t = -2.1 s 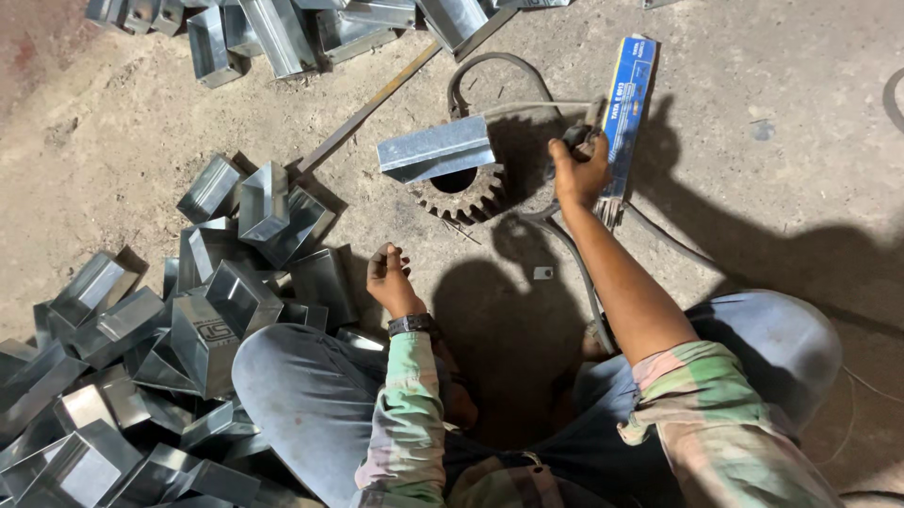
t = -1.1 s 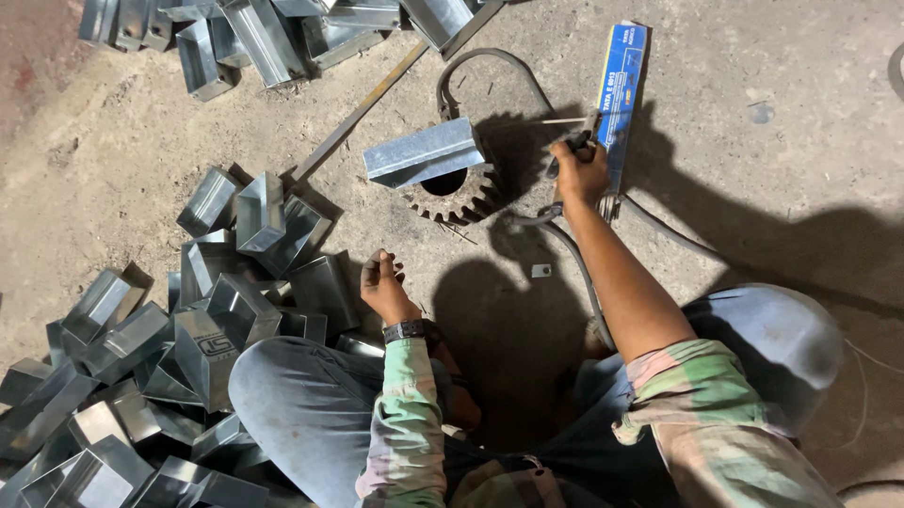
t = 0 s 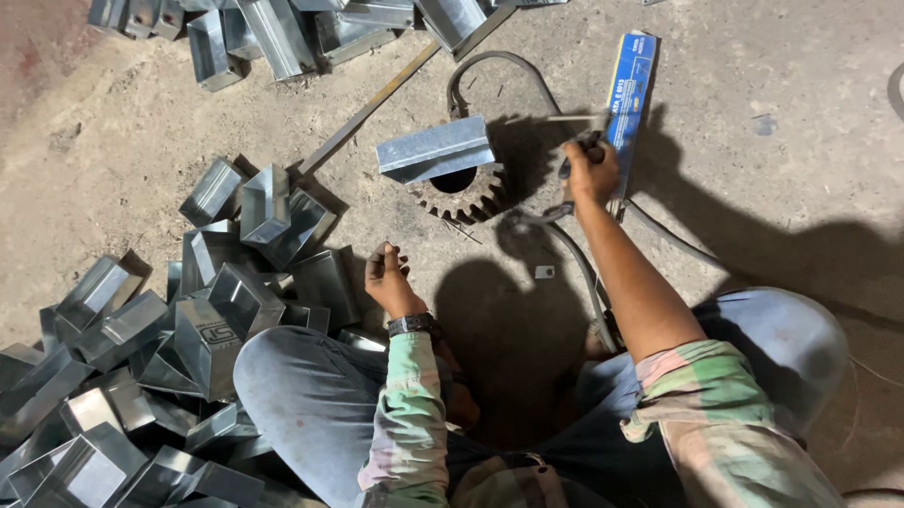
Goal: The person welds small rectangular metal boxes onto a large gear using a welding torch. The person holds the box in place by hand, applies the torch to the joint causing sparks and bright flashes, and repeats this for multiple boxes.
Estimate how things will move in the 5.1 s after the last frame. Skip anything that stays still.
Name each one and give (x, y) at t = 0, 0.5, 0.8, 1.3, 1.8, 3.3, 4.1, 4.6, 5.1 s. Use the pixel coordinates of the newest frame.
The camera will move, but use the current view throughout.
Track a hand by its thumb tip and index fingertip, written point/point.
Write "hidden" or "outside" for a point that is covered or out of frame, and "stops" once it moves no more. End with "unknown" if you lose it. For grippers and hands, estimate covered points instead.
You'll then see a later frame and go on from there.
welding electrode holder with rod: (586, 147) (578, 146) (575, 146) (540, 138) (562, 133) (562, 136) (567, 129) (582, 131) (553, 126)
right hand: (565, 147)/(583, 145) (559, 147)/(583, 145) (553, 150)/(581, 143) (520, 163)/(563, 119) (536, 148)/(585, 118) (534, 153)/(585, 121) (543, 137)/(581, 112) (548, 139)/(591, 116) (531, 146)/(577, 110)

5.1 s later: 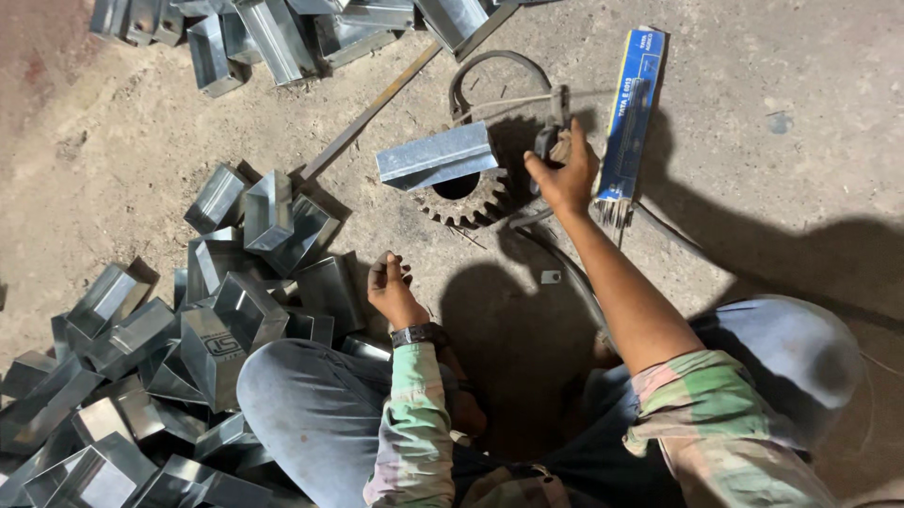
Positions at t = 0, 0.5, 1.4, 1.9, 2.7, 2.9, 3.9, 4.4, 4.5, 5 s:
welding electrode holder with rod: (552, 135) (557, 137) (633, 100) (780, 149) (771, 147) (772, 149) (762, 121) (790, 125) (785, 128) (764, 132)
rectangular sheet-metal box: (436, 157) (436, 157) (436, 157) (436, 157) (436, 157) (436, 157) (436, 157) (416, 148) (408, 147) (423, 169)
left hand: (391, 256)/(392, 256) (390, 258)/(391, 257) (394, 253)/(393, 251) (391, 250)/(392, 250) (394, 249)/(394, 247) (392, 248)/(393, 247) (409, 204)/(414, 205) (393, 133)/(396, 139) (394, 121)/(390, 133) (426, 139)/(412, 127)
right hand: (530, 156)/(575, 118) (534, 156)/(580, 119) (603, 110)/(666, 79) (760, 151)/(771, 126) (756, 147)/(761, 105) (755, 147)/(764, 120) (745, 117)/(758, 70) (770, 134)/(783, 120) (765, 137)/(778, 121) (742, 142)/(752, 117)

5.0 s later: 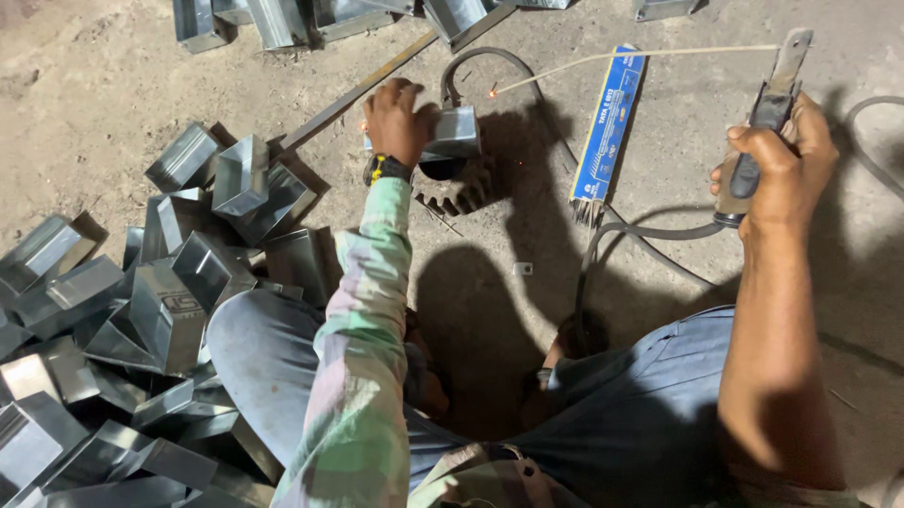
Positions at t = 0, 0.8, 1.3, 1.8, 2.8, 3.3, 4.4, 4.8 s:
welding electrode holder with rod: (763, 130) (744, 127) (744, 130) (747, 132) (855, 152) (859, 155) (816, 189) (787, 226)
rectangular sheet-metal box: (427, 134) (428, 128) (428, 128) (428, 128) (447, 124) (482, 229) hidden hidden
rectangular sheet-metal box: (297, 264) (297, 264) (297, 264) (297, 264) (297, 264) (297, 264) (297, 264) (299, 287)
left hand: (431, 106)/(420, 91) (346, 177)/(345, 175) (348, 181)/(349, 183) (358, 178)/(357, 179) (422, 143)/(420, 101) (460, 237)/(463, 219) (334, 278)/(303, 281) (342, 253)/(327, 257)
right hand: (743, 137)/(753, 115) (723, 137)/(747, 86) (724, 132)/(739, 100) (721, 133)/(738, 123) (884, 126)/(864, 118) (903, 124)/(865, 132) (855, 185)/(815, 184) (785, 196)/(768, 197)

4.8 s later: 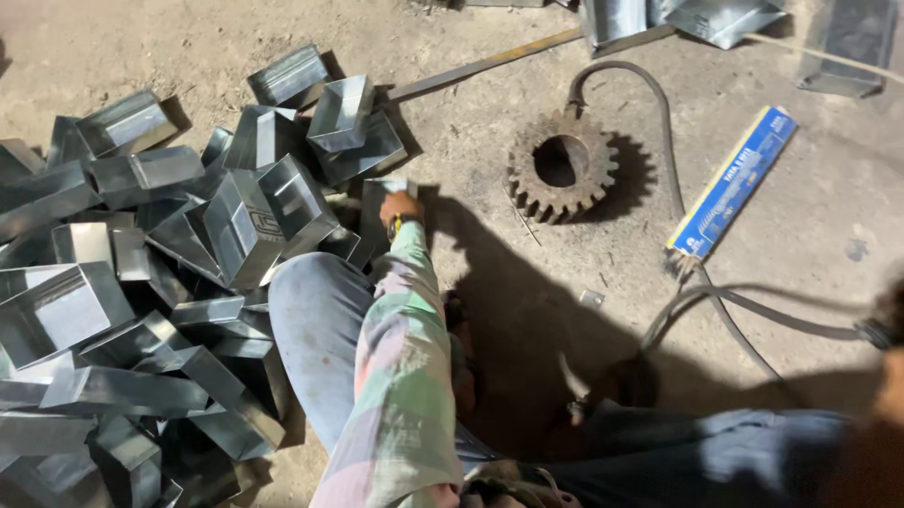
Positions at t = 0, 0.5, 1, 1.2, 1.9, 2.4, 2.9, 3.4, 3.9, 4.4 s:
welding electrode holder with rod: (890, 317) outside outside outside (900, 234) (896, 229) (896, 232) (885, 231) (843, 226) (870, 231)
rectangular sheet-metal box: (386, 212) (509, 115) (546, 117) (555, 102) stops
left hand: (411, 199)/(395, 198) (478, 98)/(461, 84) (504, 99)/(495, 106) (455, 140)/(452, 142) (414, 172)/(410, 172) (414, 172)/(410, 172) (419, 174)/(411, 173) (418, 172)/(414, 171) (431, 168)/(427, 168) (434, 166)/(430, 165)
right hand: (901, 287)/(879, 283) (900, 261)/outside (891, 247)/outside (885, 238)/outside (874, 234)/outside (875, 229)/outside (870, 226)/outside (869, 230)/(883, 213) (797, 239)/(893, 193) (855, 227)/(862, 225)

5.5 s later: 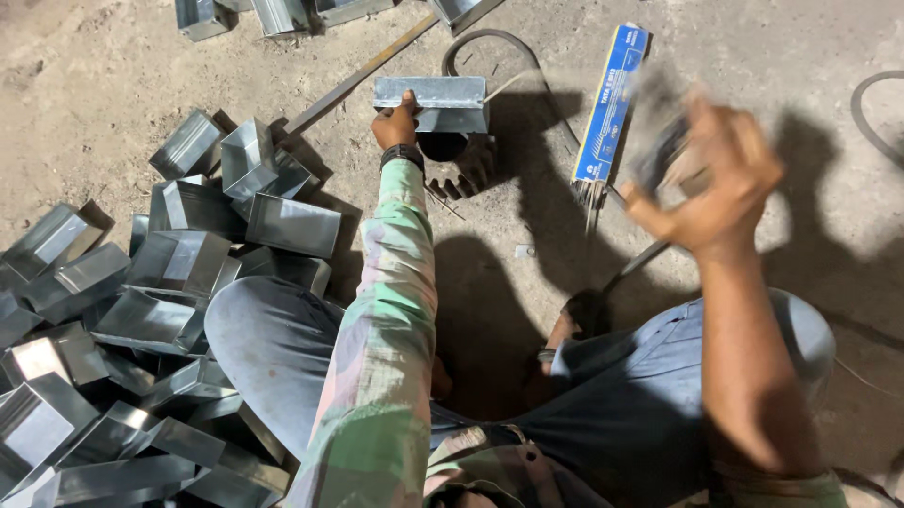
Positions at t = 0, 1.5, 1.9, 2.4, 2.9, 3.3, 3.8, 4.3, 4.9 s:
welding electrode holder with rod: (661, 141) (748, 126) (747, 133) (746, 132) (744, 132) (761, 131) (742, 134) (742, 135) (764, 128)
left hand: (409, 92)/(413, 106) (328, 150)/(326, 154) (331, 146)/(329, 145) (338, 146)/(350, 144) (338, 150)/(336, 153) (333, 151)/(336, 157) (341, 152)/(340, 154) (346, 152)/(345, 152) (395, 95)/(387, 93)
right hand: (647, 177)/(692, 103) (729, 137)/(751, 93) (738, 139)/(756, 99) (727, 141)/(751, 105) (725, 138)/(745, 109) (735, 137)/(754, 115) (724, 140)/(737, 108) (718, 139)/(738, 106) (748, 131)/(763, 115)

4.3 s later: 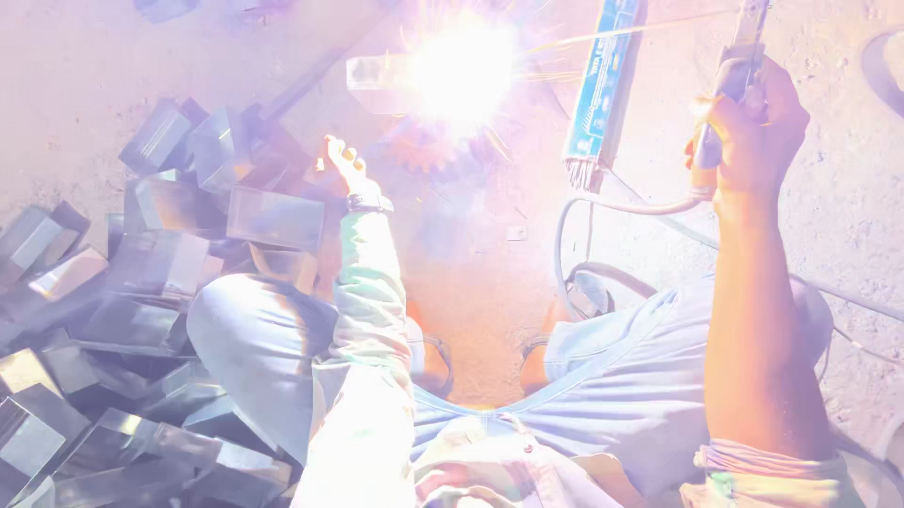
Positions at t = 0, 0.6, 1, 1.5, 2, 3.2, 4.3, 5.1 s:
welding electrode holder with rod: (729, 96) (752, 88) (749, 94) (730, 90) (721, 89) (659, 129) (714, 94) (704, 90)
left hand: (331, 139)/(330, 139) (378, 78)/(370, 76) (410, 68)/(412, 61) (338, 57)/(333, 51) (293, 72)/(291, 67) (359, 81)/(359, 75) (404, 104)/(389, 71) (341, 89)/(334, 68)
right hand: (705, 102)/(725, 66) (735, 91)/(750, 74) (732, 98)/(742, 85) (709, 100)/(729, 57) (703, 96)/(721, 52) (640, 157)/(700, 73) (694, 106)/(719, 57) (687, 100)/(708, 61)

